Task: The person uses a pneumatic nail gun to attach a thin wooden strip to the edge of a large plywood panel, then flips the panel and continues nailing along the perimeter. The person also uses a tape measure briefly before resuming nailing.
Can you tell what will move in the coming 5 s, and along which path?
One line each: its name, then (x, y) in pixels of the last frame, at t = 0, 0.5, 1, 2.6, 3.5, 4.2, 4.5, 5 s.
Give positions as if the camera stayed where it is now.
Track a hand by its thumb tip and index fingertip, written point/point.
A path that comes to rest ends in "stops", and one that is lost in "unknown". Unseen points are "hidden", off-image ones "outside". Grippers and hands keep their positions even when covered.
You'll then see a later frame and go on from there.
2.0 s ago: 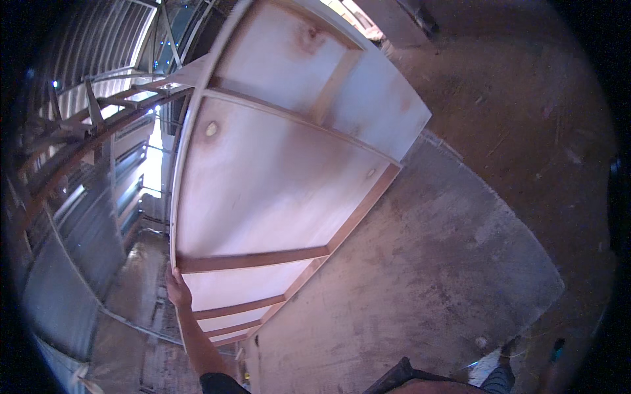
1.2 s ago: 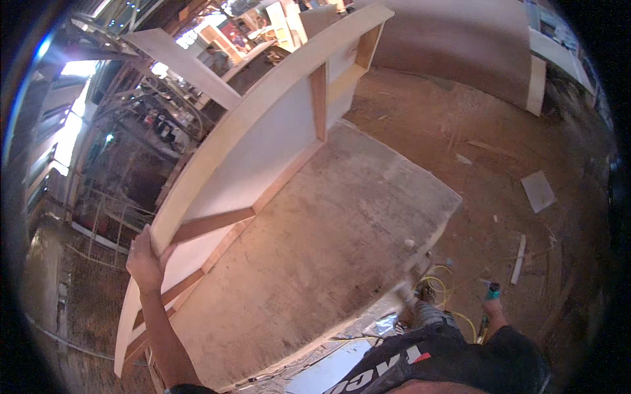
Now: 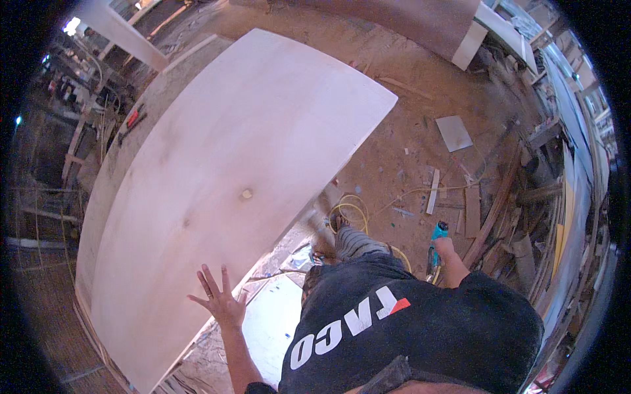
large wood-framed plywood panel: (197, 182) (214, 180) stops
teal pneumatic nail gun with yellow hose: (439, 241) (451, 122) (421, 60) (363, 51) (341, 65) (331, 69) (326, 72) (324, 71)
left hand: (245, 291)/(219, 267) (267, 227)/(237, 216) (295, 157)/(265, 155) (307, 145)/(276, 144) (309, 148)/(279, 147) (309, 142)/(280, 140) (311, 140)/(281, 139) (312, 138)/(282, 138)
right hand: (432, 241)/(434, 242) (455, 132)/(463, 117) (417, 64)/(422, 63) (352, 55)/(361, 55) (333, 72)/(345, 68) (324, 78)/(335, 72) (319, 80)/(331, 75) (316, 81)/(329, 74)

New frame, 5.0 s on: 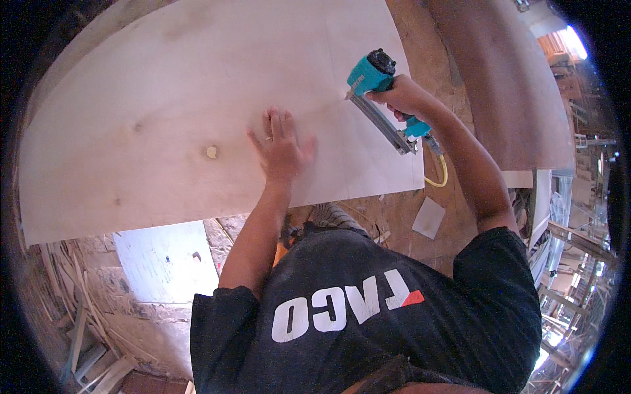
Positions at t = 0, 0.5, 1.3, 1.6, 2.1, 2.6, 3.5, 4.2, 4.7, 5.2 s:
teal pneumatic nail gun with yellow hose: (385, 97) (373, 76) (377, 93) (379, 96) (381, 106) (382, 121) (392, 162) (410, 49) outside outside
left hand: (311, 138)/(286, 112) (315, 139)/(288, 113) (316, 138)/(291, 111) (317, 138)/(292, 110) (316, 135)/(291, 108) (315, 133)/(291, 106) (318, 136)/(292, 107) (280, 86)/(253, 64) (274, 93)/(246, 69) (274, 96)/(247, 71)
right hand: (368, 97)/(385, 102) (353, 75)/(372, 83) (360, 94)/(377, 100) (362, 98)/(380, 104) (367, 110)/(384, 115) (369, 127)/(383, 131) (379, 172)/(388, 170) (399, 53)/(403, 46) outside outside

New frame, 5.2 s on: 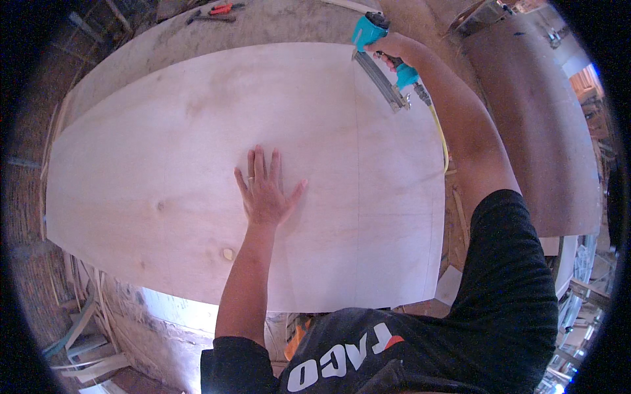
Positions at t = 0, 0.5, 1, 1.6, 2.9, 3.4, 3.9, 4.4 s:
teal pneumatic nail gun with yellow hose: (381, 56) (382, 55) (379, 56) (369, 53) (364, 52) (402, 77) (288, 203) (198, 40)
left hand: (302, 182)/(274, 150) (302, 180)/(274, 148) (301, 171)/(273, 139) (286, 150)/(258, 119) (278, 119)/(254, 91) (221, 113)/(201, 97) (139, 147)/(125, 135) (132, 141)/(115, 131)
right hand: (362, 50)/(377, 56) (361, 50)/(377, 57) (363, 52)/(379, 58) (356, 48)/(371, 53) (347, 52)/(366, 57) (392, 78)/(404, 80) (277, 199)/(302, 204) (189, 40)/(202, 41)

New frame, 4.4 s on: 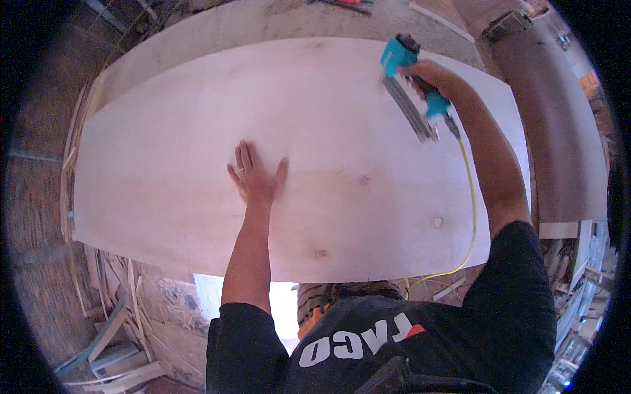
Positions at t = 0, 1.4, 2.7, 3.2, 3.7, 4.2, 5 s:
teal pneumatic nail gun with yellow hose: (409, 79) (396, 58) (386, 61) (387, 61) (387, 65) (385, 64) (395, 76)
left hand: (284, 161)/(247, 142) (289, 163)/(251, 141) (281, 139)/(247, 119) (280, 130)/(247, 112) (276, 124)/(241, 107) unknown
right hand: (400, 74)/(411, 81) (385, 47)/(396, 52) (379, 55)/(388, 60) (379, 55)/(388, 60) (372, 60)/(388, 65) (372, 63)/(386, 67) (381, 76)/(397, 84)

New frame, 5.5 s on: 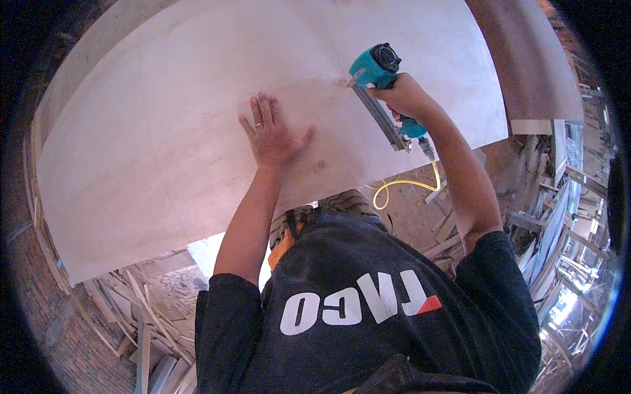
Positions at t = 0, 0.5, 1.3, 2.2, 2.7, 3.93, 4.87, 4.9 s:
teal pneumatic nail gun with yellow hose: (385, 89) (405, 108) (417, 116) (422, 116) (427, 125) (393, 135) (131, 1) (130, 0)
right hand: (367, 93)/(388, 102) (386, 110)/(406, 119) (402, 118)/(416, 126) (405, 118)/(419, 126) (411, 125)/(423, 134) (370, 130)/(392, 146) (118, 7)/(130, 3) (118, 7)/(129, 2)

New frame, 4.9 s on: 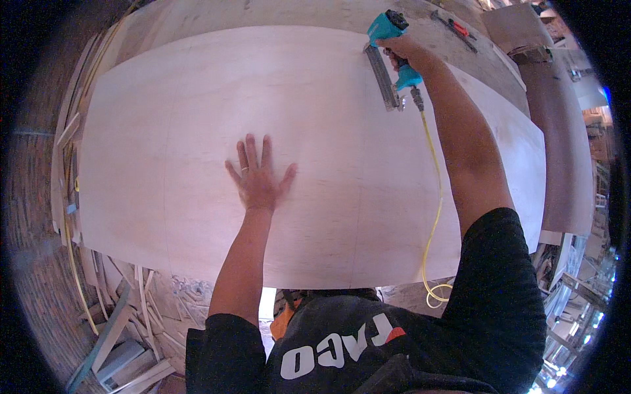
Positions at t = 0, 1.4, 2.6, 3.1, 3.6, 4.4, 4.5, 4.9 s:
teal pneumatic nail gun with yellow hose: (391, 54) (395, 58) (386, 53) (390, 54) (393, 60) (395, 59) (399, 66) (402, 92)
right hand: (375, 44)/(388, 54) (375, 42)/(387, 51) (367, 42)/(380, 52) (373, 44)/(386, 55) (374, 51)/(388, 63) (376, 51)/(390, 63) (379, 58)/(395, 73) (384, 88)/(399, 102)

